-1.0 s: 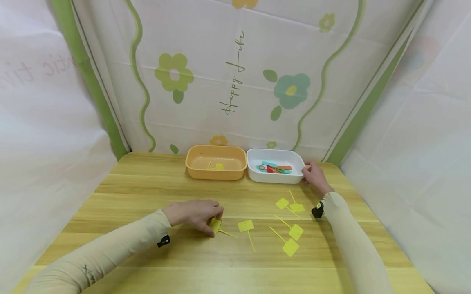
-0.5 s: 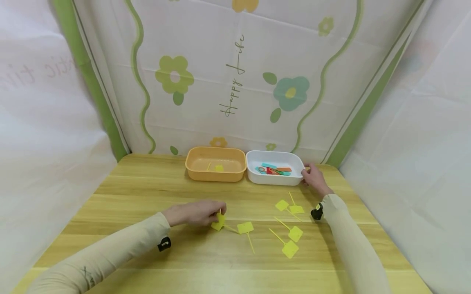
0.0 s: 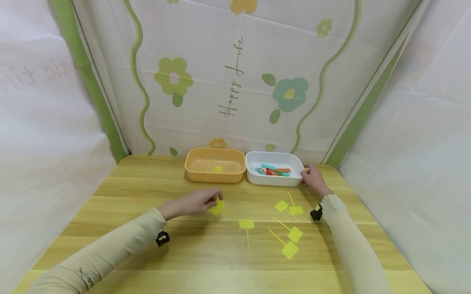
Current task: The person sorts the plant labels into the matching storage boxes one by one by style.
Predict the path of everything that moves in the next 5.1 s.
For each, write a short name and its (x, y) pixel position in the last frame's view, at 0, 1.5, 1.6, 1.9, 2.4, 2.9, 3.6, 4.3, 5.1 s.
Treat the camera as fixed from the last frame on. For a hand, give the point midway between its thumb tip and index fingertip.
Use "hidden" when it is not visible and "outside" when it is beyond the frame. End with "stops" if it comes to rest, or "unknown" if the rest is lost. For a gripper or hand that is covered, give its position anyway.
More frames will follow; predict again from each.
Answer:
yellow T-shaped plant label: (218, 207) (208, 161) (208, 160) (207, 157) (204, 155) (199, 169) stops
left hand: (219, 203) (205, 156) (205, 155) (203, 152) (200, 150) (198, 150) (206, 152) (223, 164) (248, 198)

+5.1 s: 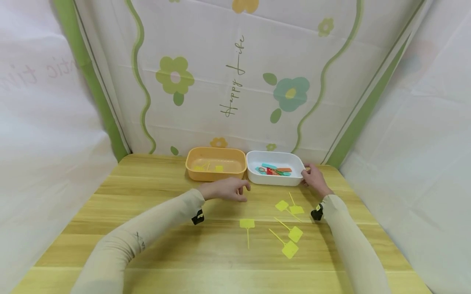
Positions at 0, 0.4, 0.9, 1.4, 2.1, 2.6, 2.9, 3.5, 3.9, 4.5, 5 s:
yellow T-shaped plant label: (247, 225) (247, 225) (247, 225) (247, 224) (245, 221) (244, 210) (242, 203) (234, 186) (227, 172) (216, 160) (214, 159)
left hand: (248, 197) (250, 213) (248, 223) (246, 227) (243, 223) (244, 209) (242, 203) (233, 184) (224, 171) (213, 157) (210, 156)

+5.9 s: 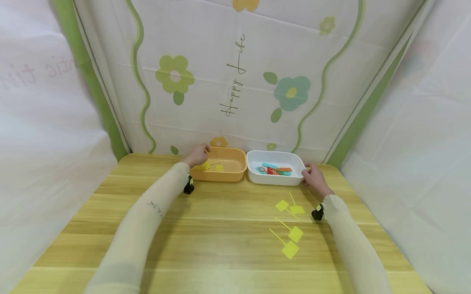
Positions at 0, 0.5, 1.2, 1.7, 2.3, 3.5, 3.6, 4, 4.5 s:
left hand: (207, 153) (218, 158) (241, 171) (256, 186) (273, 213) (281, 239) stops

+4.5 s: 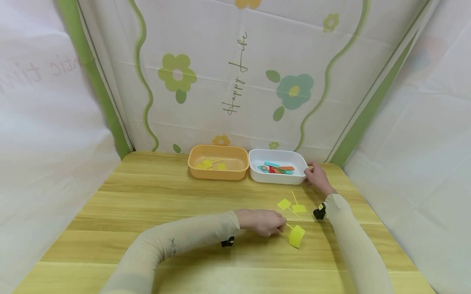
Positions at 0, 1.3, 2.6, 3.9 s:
yellow T-shaped plant label: (294, 239) (255, 178) (233, 168) (233, 168)
left hand: (281, 235) (244, 181) (226, 162) (242, 169)

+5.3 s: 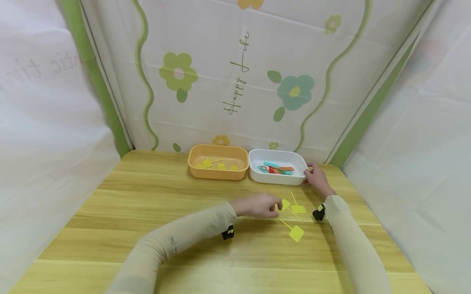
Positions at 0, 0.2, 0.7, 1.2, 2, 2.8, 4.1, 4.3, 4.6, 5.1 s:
yellow T-shaped plant label: (295, 233) (295, 233) (296, 233) (294, 233) (294, 217) (280, 189) (249, 153) (246, 153) (242, 154) (235, 166)
left hand: (280, 215) (282, 220) (285, 225) (282, 225) (280, 217) (267, 193) (238, 160) (235, 160) (230, 161) (227, 158)

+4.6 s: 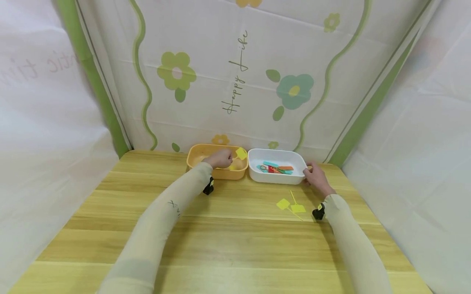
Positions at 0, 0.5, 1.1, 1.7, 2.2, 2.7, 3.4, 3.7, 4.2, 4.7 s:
yellow T-shaped plant label: (241, 154) (234, 166) stops
left hand: (229, 161) (226, 158) (238, 160) (259, 176) (274, 194) (289, 214) (302, 220) (302, 221) (302, 220) (301, 217)

